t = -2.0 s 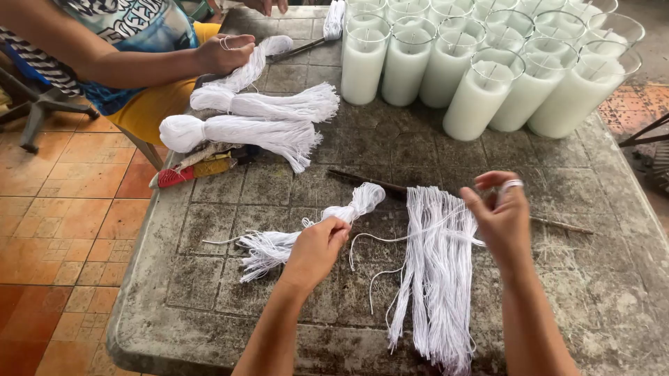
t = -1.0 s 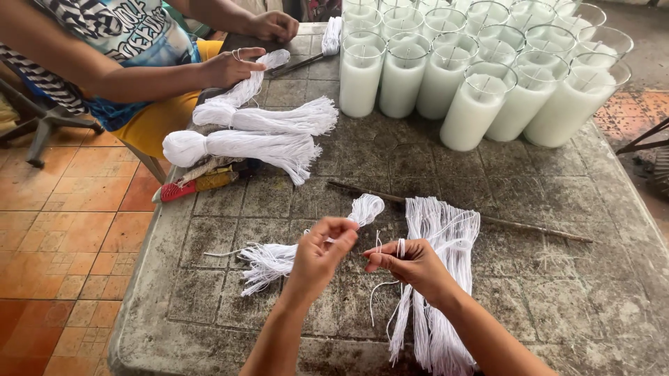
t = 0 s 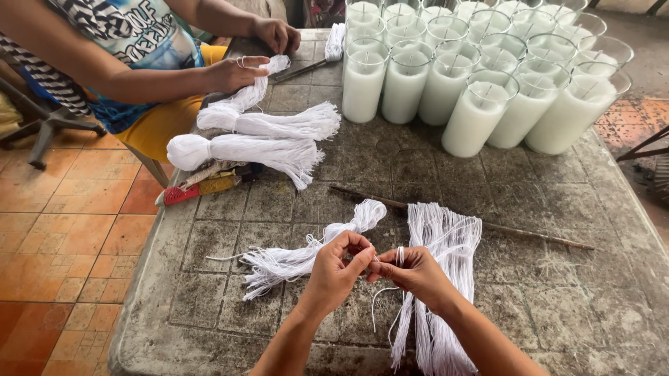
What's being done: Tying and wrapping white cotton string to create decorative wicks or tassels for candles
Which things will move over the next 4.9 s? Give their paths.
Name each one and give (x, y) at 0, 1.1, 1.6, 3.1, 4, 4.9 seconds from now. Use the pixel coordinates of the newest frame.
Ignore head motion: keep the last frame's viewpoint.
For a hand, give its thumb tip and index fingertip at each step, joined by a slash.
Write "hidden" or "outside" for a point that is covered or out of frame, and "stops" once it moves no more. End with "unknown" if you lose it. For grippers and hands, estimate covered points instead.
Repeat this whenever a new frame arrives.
small bunch of white strands: (396, 257) (411, 242) (417, 252) (401, 245) stops
left hand: (374, 251)/(372, 254) (383, 260)/(377, 260) (386, 261)/(390, 256) (383, 260)/(379, 259) (377, 252)/(375, 257) (381, 261)/(375, 268)
right hand: (373, 264)/(368, 277) (394, 251)/(389, 240) (400, 274)/(396, 268) (392, 251)/(390, 248) (392, 246)/(397, 260) (395, 251)/(377, 253)

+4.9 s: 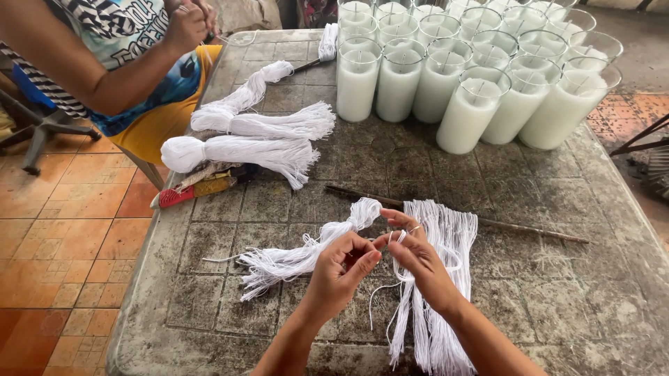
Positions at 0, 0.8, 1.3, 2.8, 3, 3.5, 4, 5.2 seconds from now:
small bunch of white strands: (398, 239) (426, 248) (419, 248) (417, 251) (411, 250) (412, 238) (409, 244) (403, 238)
left hand: (379, 257)/(373, 264) (419, 282)/(417, 297) (403, 263)/(400, 230) (403, 263)/(395, 254) (400, 264)/(395, 263) (375, 255)/(376, 257) (395, 257)/(393, 250) (381, 254)/(379, 255)
right hand: (392, 246)/(375, 249) (434, 216)/(407, 199) (428, 220)/(408, 204) (433, 231)/(401, 211) (422, 239)/(386, 224) (390, 251)/(385, 215) (413, 236)/(380, 220) (391, 247)/(381, 233)

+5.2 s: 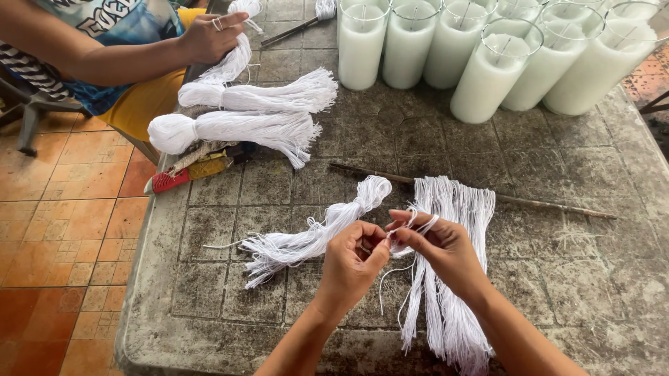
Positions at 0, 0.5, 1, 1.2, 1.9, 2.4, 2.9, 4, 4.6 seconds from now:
knotted white string bundle: (319, 235) (319, 235) (319, 235) (319, 235) (319, 235) (319, 235) (319, 235) (315, 248) (317, 249)
small bunch of white strands: (414, 225) (419, 227) (417, 226) (413, 230) (413, 228) (424, 257) (440, 228) (425, 219) (430, 221)
left hand: (390, 244)/(388, 244) (393, 252)/(394, 248) (388, 246)/(387, 246) (376, 240)/(377, 239) (397, 251)/(390, 248) (420, 264)/(391, 218) (406, 252)/(403, 257) (383, 229)/(382, 215) (393, 239)/(392, 218)
right hand: (400, 235)/(390, 218) (407, 229)/(396, 217) (396, 242)/(391, 216) (392, 250)/(386, 221) (406, 233)/(395, 230) (406, 267)/(375, 243) (491, 197)/(455, 175) (391, 227)/(391, 222) (392, 232)/(393, 229)

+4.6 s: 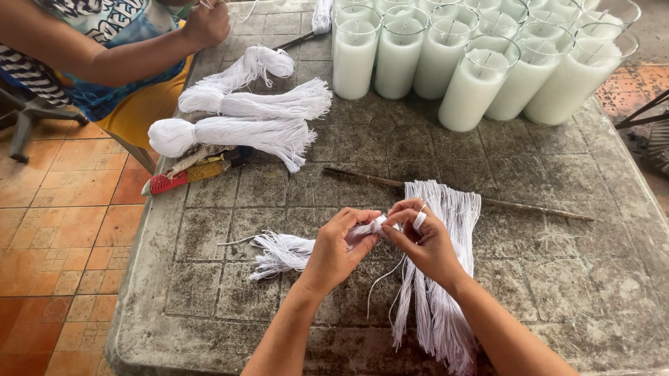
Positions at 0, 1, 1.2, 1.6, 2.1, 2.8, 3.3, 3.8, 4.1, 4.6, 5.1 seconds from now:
knotted white string bundle: (311, 249) (302, 215) stops
small bunch of white strands: (419, 220) (459, 224) (527, 188) (427, 211) (423, 212) (468, 200) (455, 209) (438, 215) (427, 221) (416, 230) (418, 230)
left hand: (384, 237)/(383, 217) (396, 245)/(403, 207) (365, 233)/(379, 214) (355, 246)/(351, 240) (364, 260)/(356, 258) (355, 220)/(358, 211) (358, 241)/(362, 235) (383, 255)/(376, 256) (377, 231)/(375, 238) (386, 245)/(387, 246) (386, 243)/(385, 245)
right hand: (384, 231)/(385, 228) (421, 224)/(424, 223) (494, 176)/(496, 180) (401, 237)/(405, 228) (401, 226)/(399, 228) (444, 197)/(441, 200) (425, 210)/(421, 203) (406, 219)/(404, 214) (397, 227)/(393, 222) (395, 237)/(389, 237) (395, 236)/(392, 243)

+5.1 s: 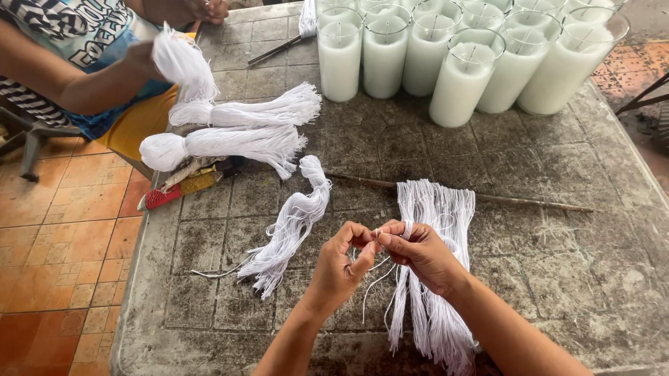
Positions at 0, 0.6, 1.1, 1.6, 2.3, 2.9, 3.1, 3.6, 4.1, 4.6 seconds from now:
small bunch of white strands: (406, 231) (410, 227) (485, 186) (455, 196) (397, 219) (385, 241) (400, 228) (409, 212) (394, 224) (399, 224)
left hand: (373, 246)/(372, 248) (377, 244)/(382, 235) (286, 210)/(291, 206) (290, 217)/(295, 213) (374, 257)/(381, 258) (365, 250)/(360, 248) (368, 247)/(364, 247) (368, 240)/(377, 238) (359, 231)/(360, 236) (369, 238)/(370, 238)
right hand: (383, 238)/(381, 245) (388, 232)/(381, 232) (511, 173)/(511, 174) (464, 186)/(465, 185) (369, 233)/(366, 235) (376, 251)/(373, 246) (383, 235)/(383, 235) (402, 218)/(402, 218) (375, 237)/(377, 236) (377, 233)/(380, 230)

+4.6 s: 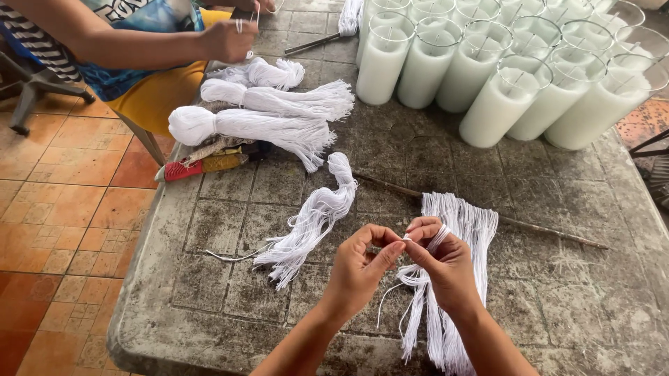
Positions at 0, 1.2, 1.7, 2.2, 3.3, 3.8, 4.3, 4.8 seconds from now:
small bunch of white strands: (433, 239) (427, 233) (427, 239) (420, 237) (416, 235) (362, 220) (407, 232) (409, 254)
left hand: (402, 249)/(401, 249) (385, 242)/(384, 251) (396, 248)/(398, 241) (391, 243)/(393, 249) (376, 234)/(385, 254) (345, 217)/(357, 233) (393, 267)/(397, 270) (397, 254)/(394, 247)
right hand: (407, 245)/(410, 243) (413, 235)/(400, 240) (408, 244)/(401, 248) (408, 242)/(405, 250) (429, 232)/(418, 238) (468, 209)/(461, 221) (399, 244)/(397, 249) (381, 269)/(377, 266)

